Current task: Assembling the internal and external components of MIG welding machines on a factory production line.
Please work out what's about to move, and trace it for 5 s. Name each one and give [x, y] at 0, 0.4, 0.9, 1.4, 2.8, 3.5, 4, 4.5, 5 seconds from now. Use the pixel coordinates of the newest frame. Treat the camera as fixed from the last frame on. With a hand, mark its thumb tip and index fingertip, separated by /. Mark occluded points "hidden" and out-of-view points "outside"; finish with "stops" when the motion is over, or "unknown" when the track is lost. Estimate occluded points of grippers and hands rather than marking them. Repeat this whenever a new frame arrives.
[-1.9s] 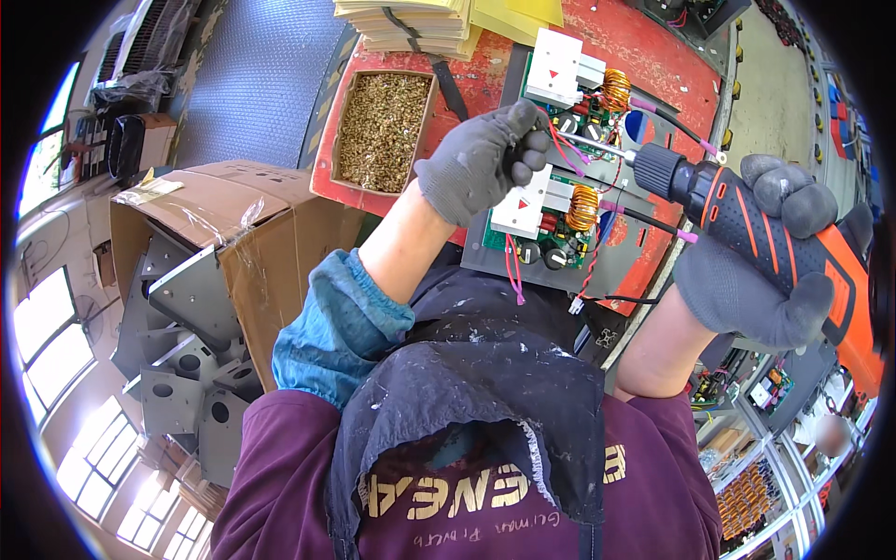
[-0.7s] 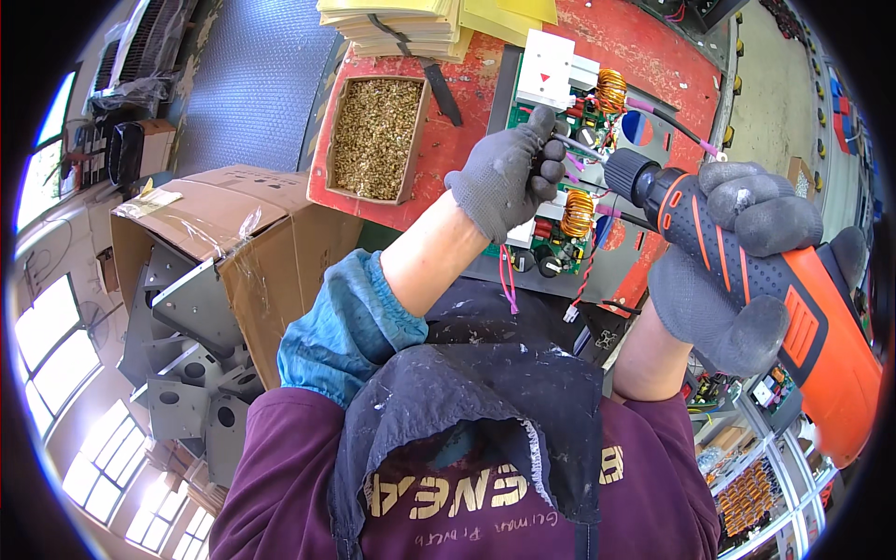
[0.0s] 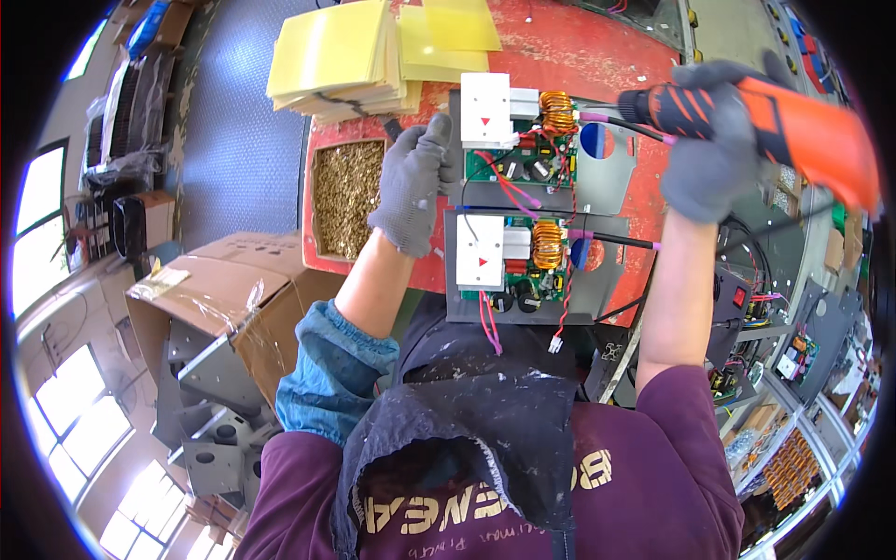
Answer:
orange and black electric screwdriver: [756, 126] [711, 79] [690, 64] [673, 50] [618, 160] [620, 156] [616, 104] outside outside
left hand: [440, 115]/[454, 141] [478, 134]/[460, 155] [487, 137]/[467, 158] [493, 135]/[473, 155] [417, 169]/[437, 164] [428, 159]/[454, 171] [437, 157]/[468, 177] [492, 190]/[473, 190] [492, 190]/[473, 190]
right hand: [724, 95]/[738, 60] [661, 60]/[691, 29] [638, 51]/[666, 20] [618, 45]/[634, 14] [634, 255]/outside [585, 201]/outside [564, 100]/outside [423, 18]/outside [433, 13]/outside

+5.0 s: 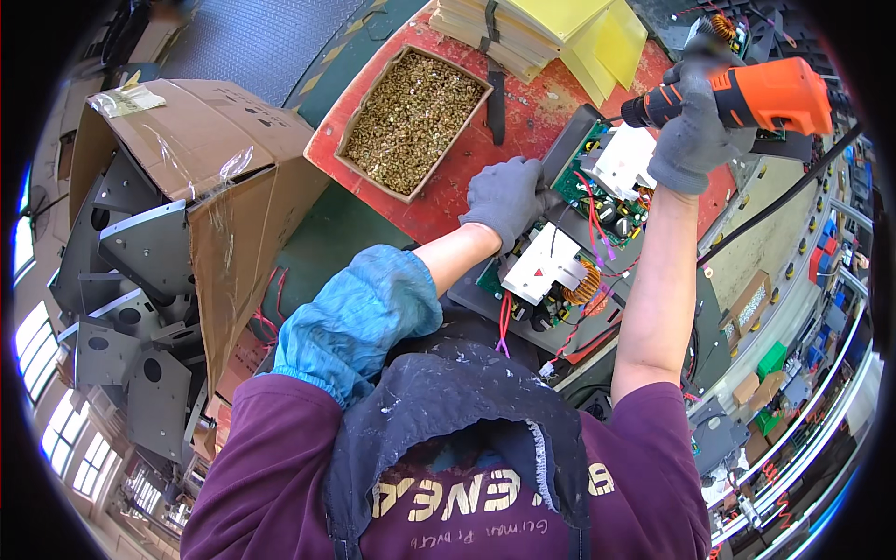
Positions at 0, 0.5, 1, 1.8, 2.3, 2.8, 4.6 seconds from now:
orange and black electric screwdriver: [731, 98] [720, 80] [779, 334] [687, 283] [637, 260] stops
grey metal plate with green circuit board: [554, 284] [554, 284] [554, 284] [552, 293] [557, 290] [564, 292] [570, 265]
left hand: [554, 200]/[533, 186] [554, 195]/[534, 179] [464, 159]/[453, 124] [577, 247]/[574, 223] [574, 244]/[565, 227] [574, 238]/[581, 209] [642, 110]/[652, 86]
right hand: [689, 70]/[716, 57] [689, 70]/[702, 51] [785, 310]/[779, 307] [664, 303]/[656, 296] [610, 276]/[607, 273] [628, 284]/[647, 270] [493, 407]/[507, 409]

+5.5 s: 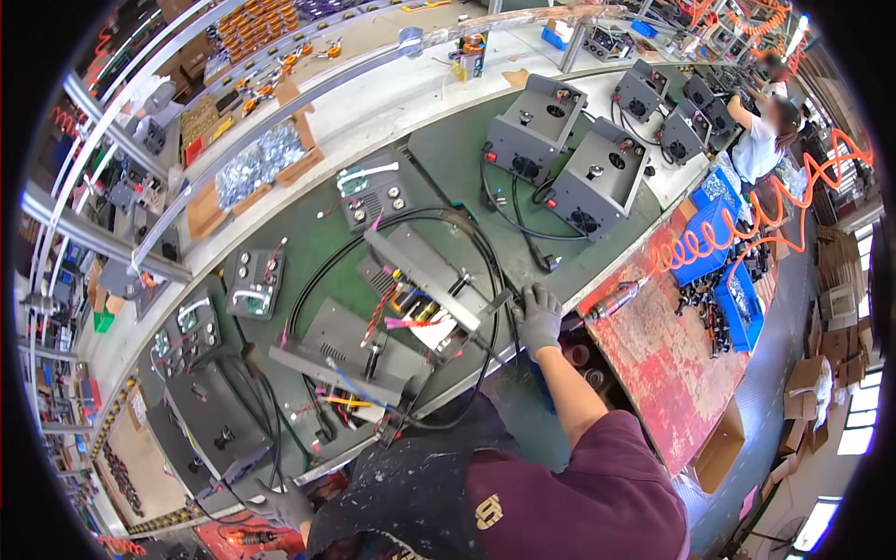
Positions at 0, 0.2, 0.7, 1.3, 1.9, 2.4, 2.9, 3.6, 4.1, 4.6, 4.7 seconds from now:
red and silver pneumatic screwdriver: [613, 301] [613, 301] [613, 301] [613, 301] [613, 301] [613, 301] [613, 301] [611, 303] [587, 325] [435, 457] [437, 458]
green conveyor pallet: [210, 406] [210, 406] [210, 406] [207, 410] [186, 422] stops
left hand: [286, 479]/[252, 480] [316, 465]/[284, 451] [314, 431]/[299, 421] [299, 432]/[277, 414] [292, 394]/[290, 386] [270, 423]/[264, 414] [279, 412]/[278, 402] [234, 440]/[239, 434] [253, 377]/[266, 365] [359, 388]/[392, 388] [364, 388]/[394, 389]
right hand: [521, 311]/[530, 287] [521, 304]/[527, 277] [546, 289]/[555, 269] [533, 360]/[539, 342] [536, 359]/[553, 339] [540, 366]/[551, 345] [538, 378]/[545, 360] [611, 313]/[605, 293] [580, 340]/[580, 321] [425, 494]/[442, 433] [425, 494]/[442, 435]

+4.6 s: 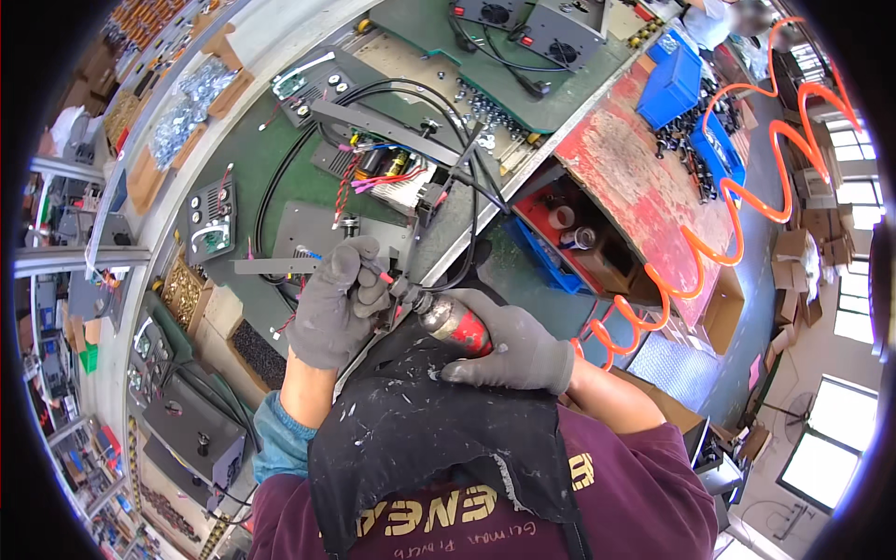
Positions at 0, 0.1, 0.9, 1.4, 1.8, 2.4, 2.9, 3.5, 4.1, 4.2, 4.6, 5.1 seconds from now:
red and silver pneumatic screwdriver: [448, 319] [451, 320] [489, 259] [481, 255] [496, 253] [500, 233] [499, 228] [501, 221] [527, 250] [524, 259] [502, 275] [506, 274]
left hand: [334, 252]/[374, 248] [340, 252]/[378, 250] [391, 199]/[433, 205] [384, 196]/[426, 199] [406, 201]/[430, 215] [374, 148]/[387, 127] [376, 149]/[385, 138] [385, 152]/[397, 139] [330, 139]/[338, 129] [320, 155]/[331, 147] [390, 188]/[409, 194] [424, 187]/[445, 213]
right hand: [449, 375]/[447, 293] [449, 376]/[448, 297] [491, 319]/[483, 255] [488, 314]/[475, 261] [503, 309]/[491, 260] [499, 265]/[506, 237] [498, 261]/[506, 232] [508, 244]/[511, 219] [520, 288]/[528, 247] [517, 303]/[524, 255] [492, 331]/[499, 266] [499, 327]/[503, 269]

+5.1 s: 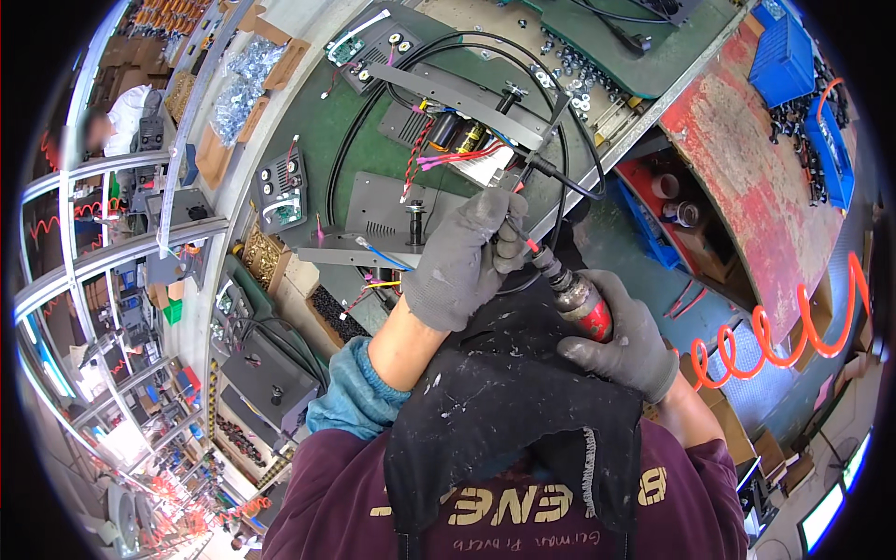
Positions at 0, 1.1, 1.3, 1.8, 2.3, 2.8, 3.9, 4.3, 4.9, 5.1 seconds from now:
red and silver pneumatic screwdriver: [577, 300] [605, 208] [607, 204] [618, 206] [531, 279] [488, 330] [560, 293] [557, 283] [560, 278] [559, 275]
open grey welder chassis with wiring: [378, 245] [378, 245] [378, 245] [378, 245] [378, 245] [378, 245] [403, 256] [413, 249] stops
left hand: [485, 187]/[513, 215] [528, 186]/[538, 131] [530, 185]/[538, 132] [518, 178]/[525, 138] [403, 198]/[420, 194] [382, 254]/[403, 251] [370, 251]/[376, 235] [380, 248]/[390, 233] [382, 248]/[390, 236] [388, 250]/[394, 234]
right hand: [560, 354]/[580, 278] [603, 250]/[617, 195] [608, 241]/[618, 189] [609, 246]/[624, 182] [521, 315]/[544, 253] [480, 363]/[503, 306] [552, 333]/[565, 276] [554, 319]/[563, 270] [559, 309]/[559, 257] [559, 308]/[558, 256]

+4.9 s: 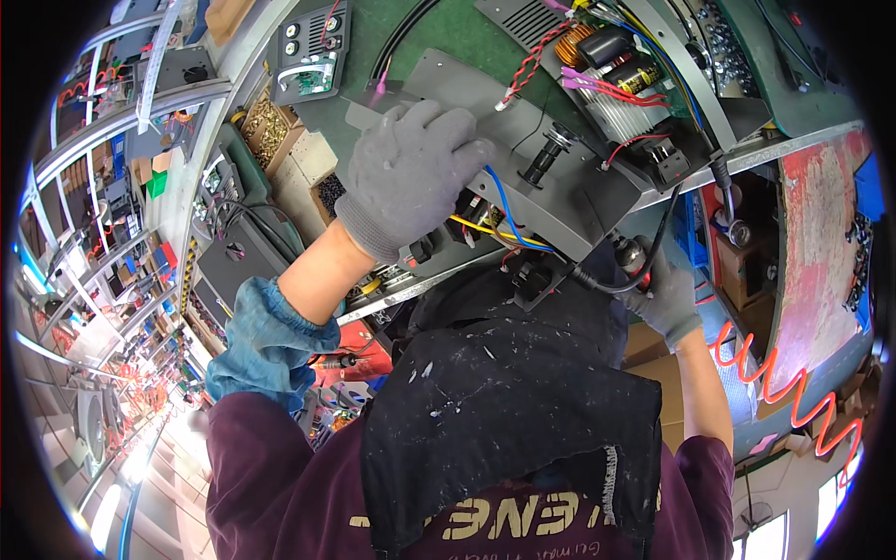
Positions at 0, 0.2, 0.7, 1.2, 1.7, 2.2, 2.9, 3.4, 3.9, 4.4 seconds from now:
red and silver pneumatic screwdriver: [633, 262] [633, 259] [635, 266] [767, 275] [815, 230] hidden hidden hidden hidden hidden
open grey welder chassis with wiring: [504, 182] [502, 180] [494, 176] [480, 171] [493, 160] [487, 168] [490, 158] [492, 161] [499, 176] [495, 162]
left hand: [457, 166]/[475, 154] [463, 170]/[480, 152] [444, 164]/[477, 134] [350, 158]/[344, 133] [420, 154]/[410, 175] [437, 140]/[447, 151] [447, 128]/[454, 140] [452, 136]/[461, 144] [469, 159]/[477, 152] [458, 121]/[460, 141]
right hand: [618, 294]/[640, 239] [619, 293]/[640, 238] [615, 301]/[643, 248] [751, 279]/[765, 271] [818, 184]/[828, 191] [551, 94]/[530, 94] [494, 50]/[488, 33] [518, 55]/[519, 48] [503, 49]/[503, 43] [481, 20]/[487, 14]

